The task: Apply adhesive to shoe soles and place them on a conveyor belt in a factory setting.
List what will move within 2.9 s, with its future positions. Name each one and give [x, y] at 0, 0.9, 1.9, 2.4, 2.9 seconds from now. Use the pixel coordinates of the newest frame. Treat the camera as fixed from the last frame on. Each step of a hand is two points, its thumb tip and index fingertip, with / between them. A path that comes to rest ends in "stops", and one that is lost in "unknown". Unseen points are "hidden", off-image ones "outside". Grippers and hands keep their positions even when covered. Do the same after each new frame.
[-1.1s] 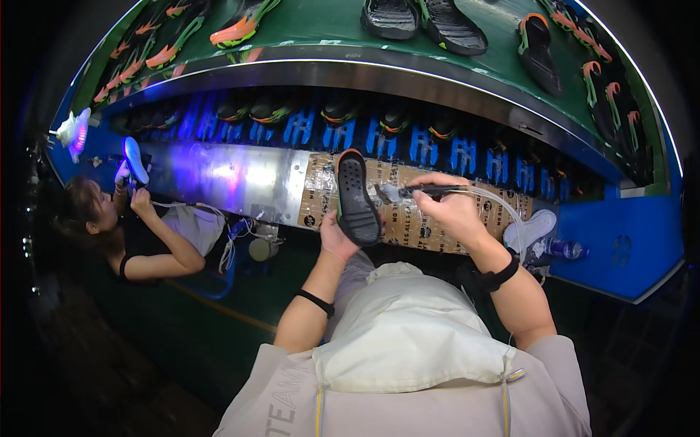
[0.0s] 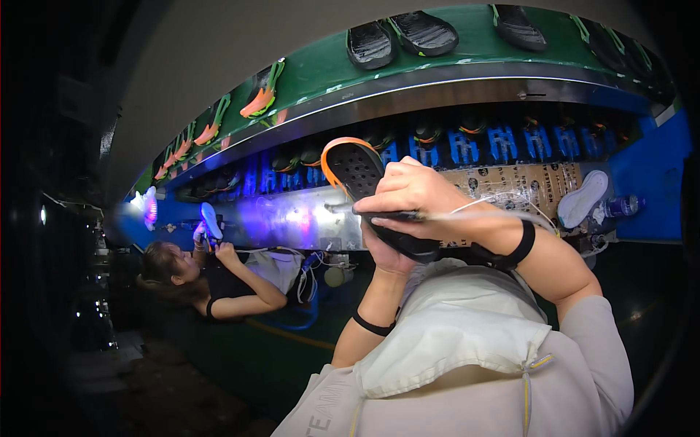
black shoe sole with orange and green trim: [372, 191] [338, 191] [388, 153] [412, 167] [413, 192]
glue brush with feed tube: [385, 214] [405, 225] [431, 239] [441, 230] [439, 179]
left hand: [361, 211]/[388, 184] [327, 212]/[364, 179] [341, 161]/[389, 154] [376, 151]/[404, 164] [374, 189]/[418, 190]
right hand: [381, 217]/[363, 203] [403, 242]/[382, 230] [438, 248]/[409, 243] [451, 243]/[418, 240] [440, 191]/[428, 178]

